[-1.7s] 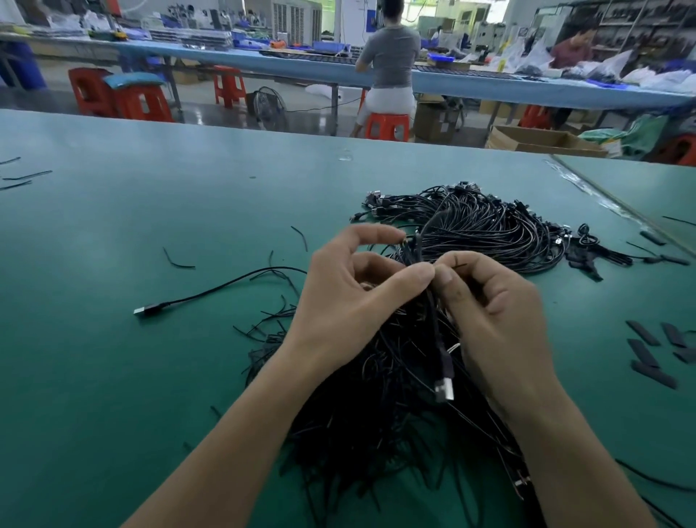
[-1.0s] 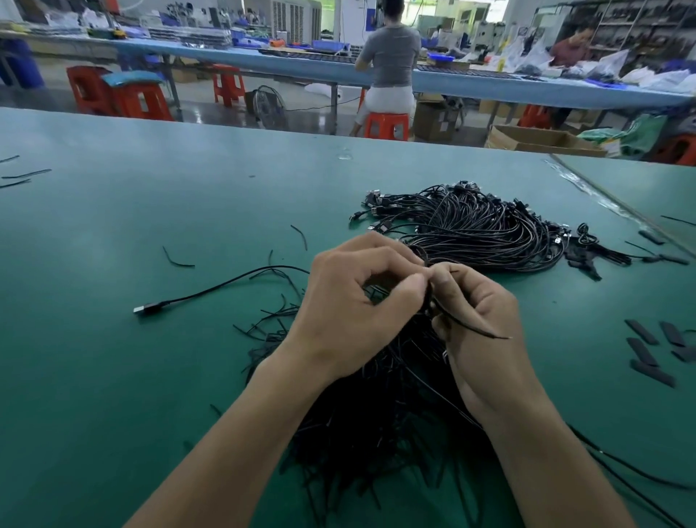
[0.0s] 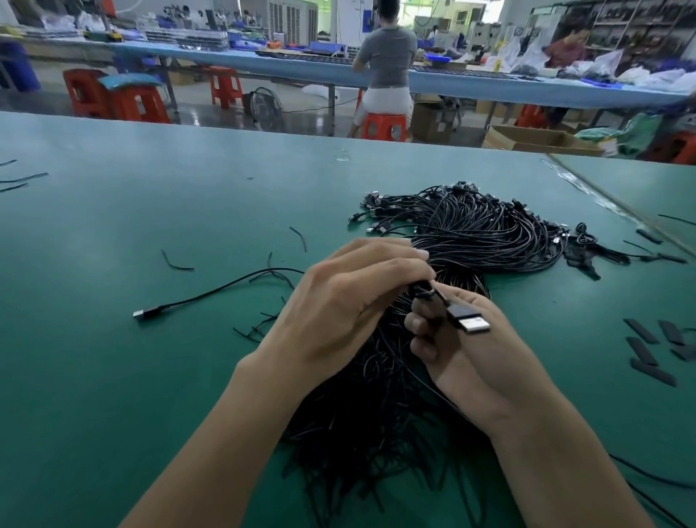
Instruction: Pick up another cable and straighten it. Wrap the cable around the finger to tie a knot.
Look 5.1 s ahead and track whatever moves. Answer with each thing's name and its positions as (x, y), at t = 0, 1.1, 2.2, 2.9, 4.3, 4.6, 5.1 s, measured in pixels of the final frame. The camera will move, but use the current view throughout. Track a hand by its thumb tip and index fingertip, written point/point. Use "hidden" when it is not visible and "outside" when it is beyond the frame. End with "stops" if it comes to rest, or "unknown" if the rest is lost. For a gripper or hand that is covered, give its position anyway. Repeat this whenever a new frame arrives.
black USB cable: (424, 291) (220, 289) (242, 302) stops
black USB cable: hidden hidden hidden hidden (512, 354) (502, 361) (498, 368)
left hand: (403, 272)/(424, 264) (223, 302)/(209, 301) (420, 314)/(417, 298) (453, 330)/(459, 330) (476, 390)/(462, 338) (474, 390)/(460, 335) (474, 390)/(457, 337)
right hand: (423, 282)/(421, 296) (527, 281)/(506, 278) (471, 359)/(482, 363) (482, 347)/(480, 366) (463, 367)/(487, 377) (459, 367)/(485, 380) (447, 343)/(480, 376)

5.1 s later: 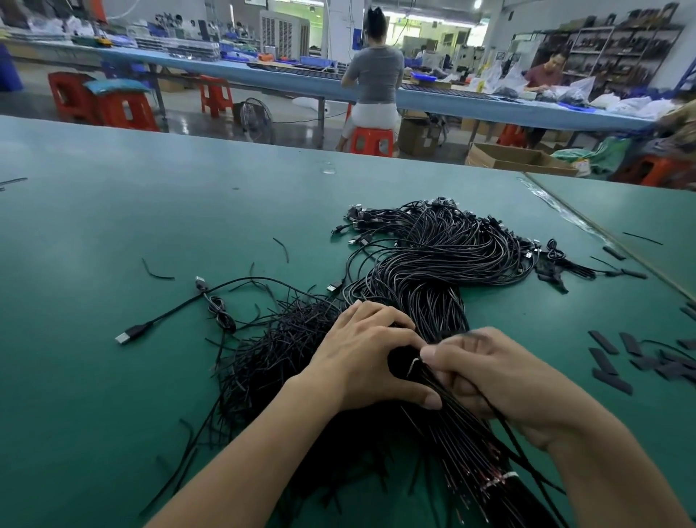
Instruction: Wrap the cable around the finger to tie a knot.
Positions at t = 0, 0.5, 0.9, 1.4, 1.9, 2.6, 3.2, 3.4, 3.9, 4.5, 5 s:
black USB cable: (462, 377) (507, 315) (487, 319) (502, 352) (496, 381) (422, 348) (542, 442) (461, 381) (431, 351) (467, 389) (422, 351)
left hand: (442, 398)/(429, 347) (429, 348)/(426, 317) (409, 363)/(407, 367) (403, 323)/(402, 336) (393, 316)/(395, 323) (395, 327)/(391, 330) (386, 325)/(392, 328) (389, 328)/(396, 331) (392, 330)/(395, 337) stops
right hand: (416, 353)/(445, 385) (486, 298)/(503, 344) (489, 323)/(463, 332) (474, 371)/(525, 395) (510, 350)/(483, 355) (403, 334)/(417, 348) (541, 465)/(535, 445) (445, 407)/(433, 369) (412, 341)/(429, 363) (458, 405)/(459, 389) (405, 349)/(425, 365)

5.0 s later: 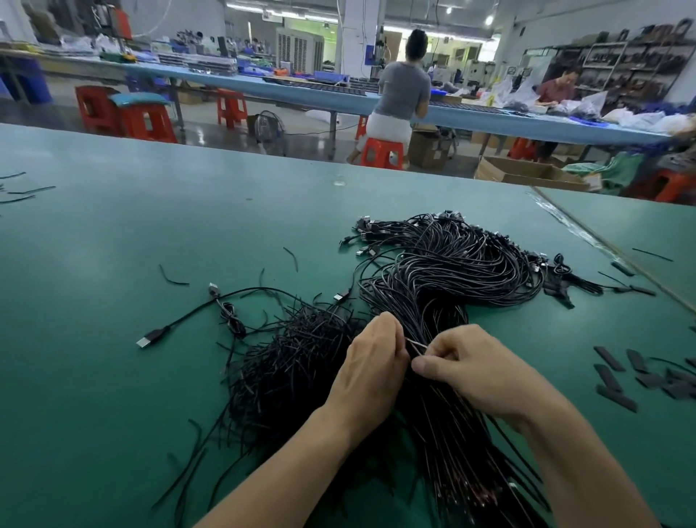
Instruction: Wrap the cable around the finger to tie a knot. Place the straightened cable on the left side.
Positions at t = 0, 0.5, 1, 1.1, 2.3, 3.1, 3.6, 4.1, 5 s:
black USB cable: (424, 361) (472, 432) (414, 354) (413, 355) (532, 289) (449, 351) (433, 353) (387, 345) (370, 344)
left hand: (395, 339)/(398, 350) (384, 338)/(388, 345) (394, 336)/(394, 350) (393, 334)/(395, 349) (396, 323)/(404, 305) (460, 352)/(439, 368) (468, 411)/(456, 466) (411, 287)/(451, 277) (401, 262)/(454, 295)
right hand: (407, 359)/(427, 375) (477, 455)/(475, 453) (401, 343)/(425, 355) (411, 345)/(433, 359) (519, 268)/(502, 280) (435, 354)/(422, 357) (457, 329)/(445, 340) (395, 352)/(389, 376) (403, 325)/(405, 359)

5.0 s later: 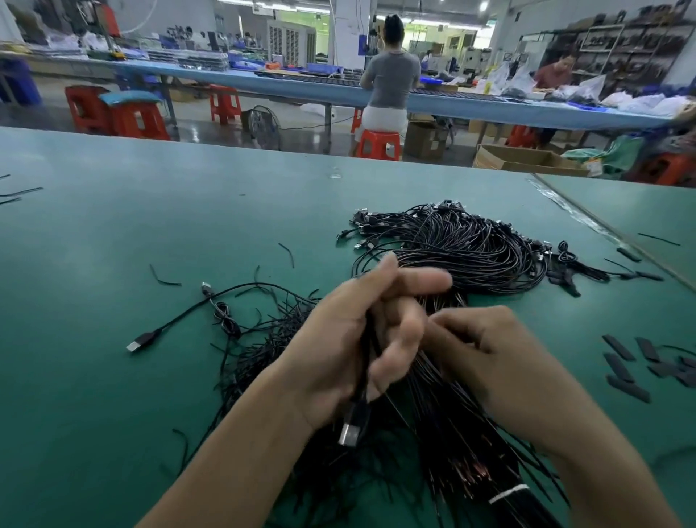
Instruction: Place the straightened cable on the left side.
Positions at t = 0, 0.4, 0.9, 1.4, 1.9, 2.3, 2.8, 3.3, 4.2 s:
black USB cable: (370, 343) (385, 340) (356, 334) (384, 326) (396, 370) (410, 357) (418, 318) (426, 335) (311, 288)
left hand: (401, 253)/(460, 287) (410, 290)/(446, 335) (395, 262)/(430, 311) (408, 300)/(434, 329) (446, 322)/(406, 396) (456, 320)/(447, 390) (477, 326)/(445, 336) (449, 352)/(452, 353) (316, 228)/(311, 297)
right hand: (405, 322)/(409, 358) (403, 357)/(399, 380) (412, 319)/(401, 329) (401, 373)/(408, 389) (427, 356)/(433, 362) (429, 327)/(440, 342) (423, 297)/(442, 315) (425, 294)/(445, 309) (342, 368)/(352, 373)

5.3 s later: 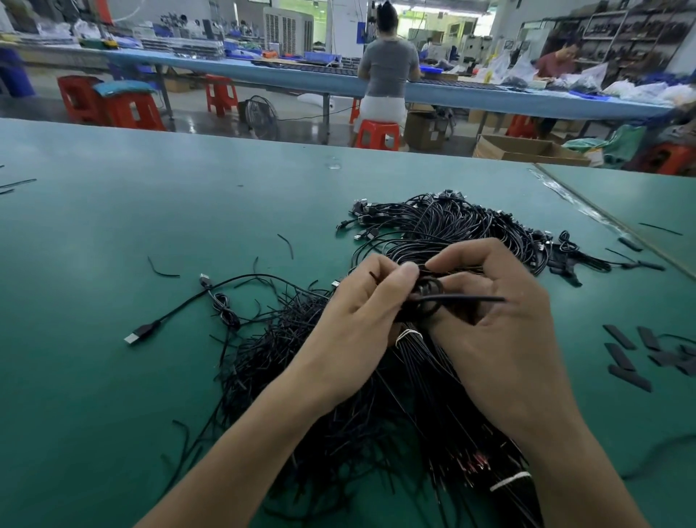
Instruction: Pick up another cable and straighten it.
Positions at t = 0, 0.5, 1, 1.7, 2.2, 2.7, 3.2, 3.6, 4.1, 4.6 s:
black USB cable: (422, 296) (366, 269) (384, 290) (416, 336) (392, 351) (396, 320) (421, 280) (428, 276) (421, 296) (402, 278)
black twist tie: (426, 270) (388, 283) (377, 311) (404, 329) (385, 346) (397, 312) (430, 285) (436, 280) (430, 298) (414, 288)
left hand: (408, 265)/(403, 299) (350, 228)/(407, 271) (381, 260)/(370, 319) (420, 371)/(400, 380) (415, 379)/(391, 377) (413, 334)/(406, 351) (421, 281)/(431, 261) (433, 277)/(432, 276) (408, 295)/(425, 282) (437, 311)/(411, 263)
right hand: (405, 301)/(426, 271) (387, 298)/(392, 298) (381, 310)/(379, 315) (400, 350)/(396, 345) (387, 356)/(381, 347) (396, 319)/(391, 306) (427, 291)/(452, 281) (440, 281)/(467, 276) (421, 298)/(439, 290) (412, 275)/(448, 279)

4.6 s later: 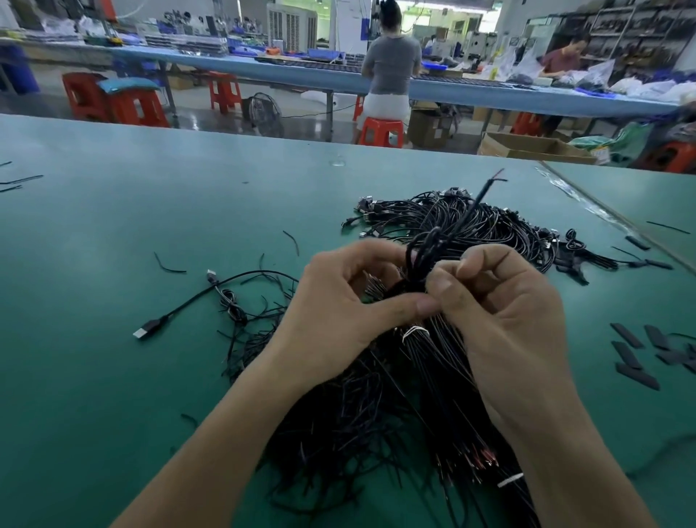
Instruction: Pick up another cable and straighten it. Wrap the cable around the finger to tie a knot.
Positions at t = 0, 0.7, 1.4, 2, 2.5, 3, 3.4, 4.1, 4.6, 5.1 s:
black USB cable: (416, 272) (436, 276) (341, 258) (221, 295) stops
black USB cable: hidden hidden hidden hidden (434, 346) (430, 338) (510, 431) (418, 343) (429, 415) (413, 342)
black twist tie: (426, 283) (443, 277) hidden hidden hidden hidden hidden hidden hidden hidden
left hand: (448, 306)/(422, 258) (436, 275)/(447, 266) (346, 267)/(332, 249) (240, 282)/(229, 269) (422, 323)/(418, 317) (407, 318)/(404, 322) (388, 306)/(389, 315) (402, 318)/(404, 325) stops
right hand: (424, 270)/(460, 274) (439, 287)/(463, 285) (446, 275)/(445, 278) (428, 348)/(433, 352) (433, 342)/(429, 355) (425, 330)/(420, 353) (510, 433)/(498, 433) (413, 328)/(418, 340) (420, 416)/(423, 415) (407, 334)/(421, 340)

